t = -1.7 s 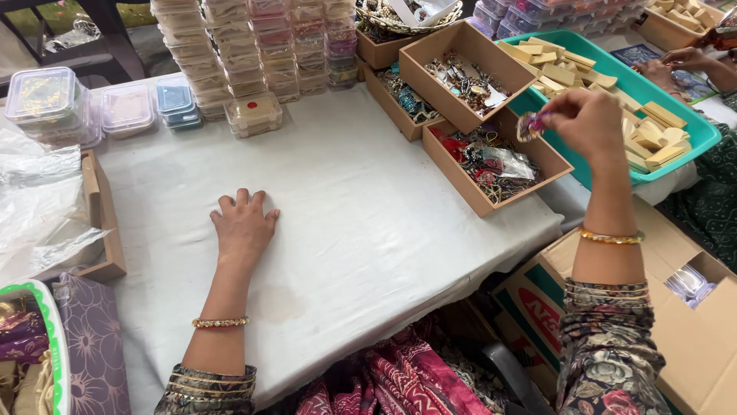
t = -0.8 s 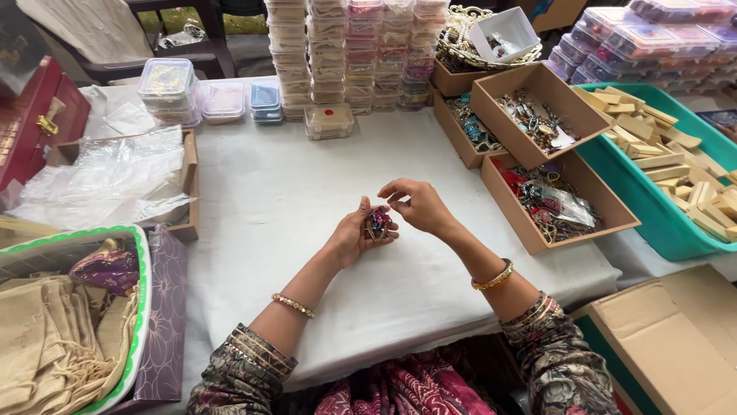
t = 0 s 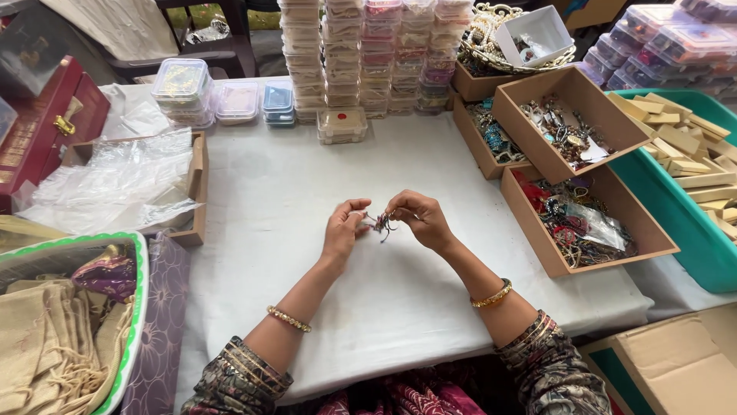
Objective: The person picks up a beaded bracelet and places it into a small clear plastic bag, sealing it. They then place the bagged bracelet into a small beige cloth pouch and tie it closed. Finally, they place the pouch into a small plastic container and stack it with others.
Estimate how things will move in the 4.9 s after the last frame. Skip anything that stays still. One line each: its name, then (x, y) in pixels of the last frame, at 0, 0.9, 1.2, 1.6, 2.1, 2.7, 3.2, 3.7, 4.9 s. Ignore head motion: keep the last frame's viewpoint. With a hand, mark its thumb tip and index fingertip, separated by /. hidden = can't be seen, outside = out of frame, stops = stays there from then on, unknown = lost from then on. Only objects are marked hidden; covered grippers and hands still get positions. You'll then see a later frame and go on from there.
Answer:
pink and gold beaded bracelet: (381, 222) (375, 206) (372, 209) (370, 214) (377, 216) (370, 212) (377, 217) stops
left hand: (361, 213)/(368, 203) (364, 202)/(367, 186) (354, 196)/(371, 194) (370, 205)/(381, 196) (375, 207)/(389, 206) (368, 202)/(384, 201) (371, 207)/(389, 203) (367, 205)/(386, 200) (370, 211)/(381, 198)
right hand: (395, 210)/(391, 211) (390, 207)/(389, 201) (390, 208)/(389, 204) (379, 219)/(380, 215) (372, 235)/(372, 198) (386, 223)/(378, 214) (383, 217)/(376, 207) (379, 223)/(370, 220) (384, 215)/(372, 211)

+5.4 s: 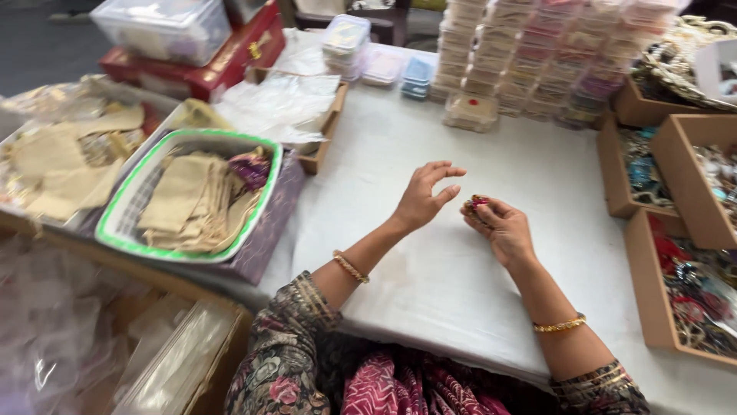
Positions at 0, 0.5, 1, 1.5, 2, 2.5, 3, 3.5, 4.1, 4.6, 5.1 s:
small clear zip bag: hidden hidden hidden hidden hidden (296, 114) (365, 56) (412, 175) (412, 172) (432, 173) (434, 172)
purple and gold organza pouch: (249, 168) (249, 168) (249, 168) (250, 170) (230, 171) (218, 171) stops
left hand: (457, 189)/(461, 172) (208, 150)/(209, 136) (181, 218)/(190, 192) (250, 162)/(253, 145) (208, 152)/(201, 148) (300, 158)/(301, 150) (369, 93)/(372, 95) (454, 201)/(450, 171) (435, 194)/(438, 187) (448, 208)/(442, 203) (453, 209)/(449, 191)

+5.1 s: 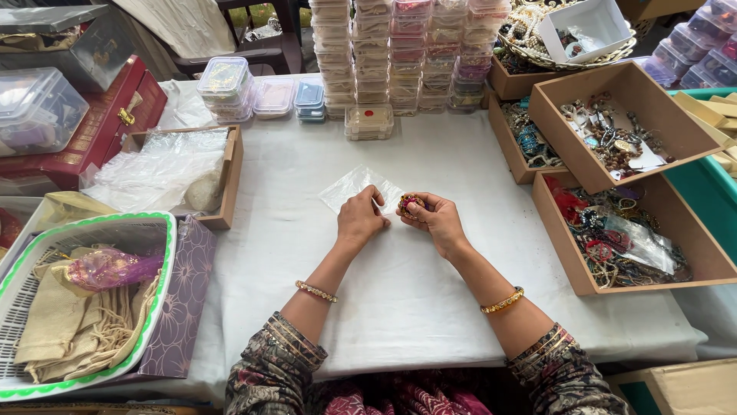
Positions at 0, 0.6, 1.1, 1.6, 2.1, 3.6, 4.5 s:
small clear zip bag: (359, 191) (358, 198) (361, 198) (361, 197) (360, 199) (370, 201) (370, 209)
left hand: (388, 222)/(379, 206) (397, 222)/(386, 221) (402, 228)/(392, 222) (404, 227)/(389, 223) (393, 218)/(387, 219) (400, 210)/(401, 205) (396, 207)/(404, 194)

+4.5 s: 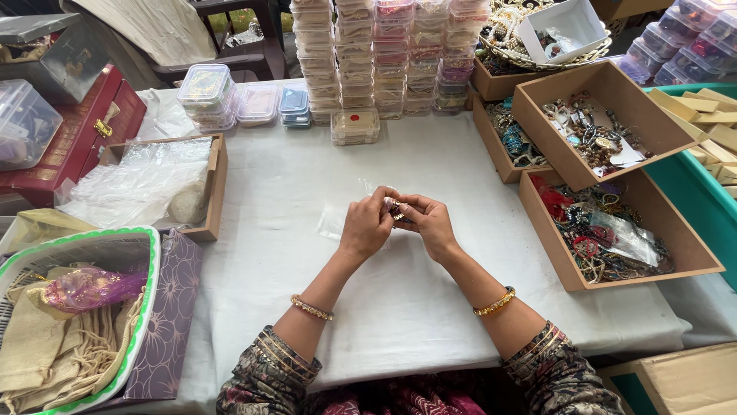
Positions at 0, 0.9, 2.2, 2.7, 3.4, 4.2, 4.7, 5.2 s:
small clear zip bag: (359, 213) (360, 230) (379, 211) (394, 203) (397, 182) (396, 195) (394, 215) (388, 219)
left hand: (386, 211)/(393, 198) (380, 199)/(375, 202) (362, 177)/(366, 184) (388, 200)/(388, 201) (375, 191)/(368, 182) (379, 201)/(378, 181) (371, 206)/(371, 198) (373, 216)/(375, 195)
right hand: (402, 204)/(395, 199) (394, 214)/(389, 206) (393, 207)/(403, 178) (422, 186)/(417, 190) (419, 188)/(425, 178) (411, 201)/(417, 179) (415, 205)/(417, 201) (409, 207)/(410, 202)

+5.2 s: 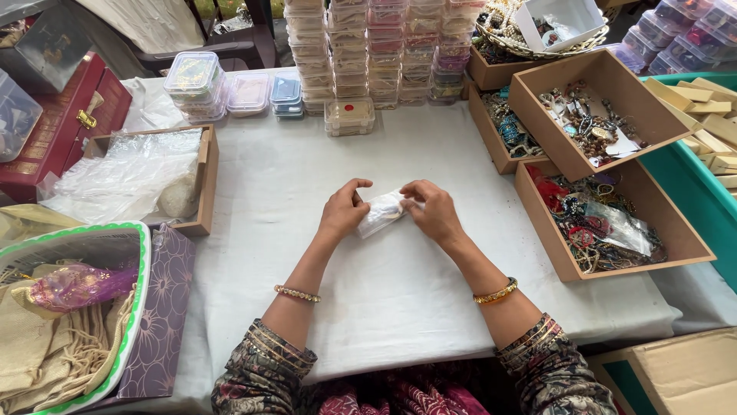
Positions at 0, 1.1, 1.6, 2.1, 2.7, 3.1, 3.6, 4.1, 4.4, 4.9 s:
pink and gold beaded bracelet: (388, 214) (392, 208) (385, 214) (389, 199) hidden hidden hidden (371, 191) (380, 193) (378, 195)
small clear zip bag: (382, 212) (392, 199) (389, 203) (391, 196) (387, 203) (388, 203) (388, 204) (372, 187) (382, 188) (379, 192)
left hand: (367, 208)/(369, 187) (387, 191)/(379, 188) (387, 189)/(382, 189) (384, 194)/(381, 193) (383, 211)/(379, 201) (381, 208)/(368, 192) (382, 196)/(382, 194) (373, 188)/(366, 168) (376, 189)/(373, 174) (381, 190)/(381, 186)
right hand: (404, 200)/(405, 194) (399, 194)/(391, 184) (394, 194)/(386, 193) (396, 194)/(397, 193) (392, 217)/(395, 210) (390, 210)/(400, 186) (392, 207)/(402, 196) (402, 195)/(399, 179) stops

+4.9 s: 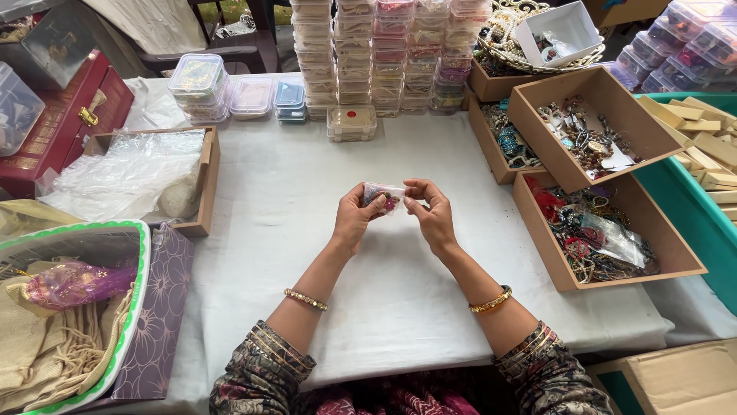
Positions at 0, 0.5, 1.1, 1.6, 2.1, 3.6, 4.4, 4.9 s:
pink and gold beaded bracelet: (382, 201) (395, 204) (395, 201) (387, 209) (391, 208) (405, 206) (395, 216) (397, 214)
small clear zip bag: (383, 197) (395, 199) (393, 197) (389, 204) (391, 206) (404, 206) (394, 217) (396, 215)
small clear plastic container: hidden hidden hidden hidden hidden hidden outside (73, 318)
left hand: (385, 196)/(386, 191) (386, 196)/(387, 192) (382, 200)/(384, 187) (385, 199)/(393, 195) (385, 193)/(388, 194) outside outside (67, 288)/(62, 268)
right hand: (403, 199)/(404, 185) (405, 194)/(397, 193) (395, 203)/(395, 184) (394, 203)/(397, 185) (389, 210)/(387, 203) (402, 200)/(399, 194) (392, 211)/(389, 206) (393, 211)/(390, 209)

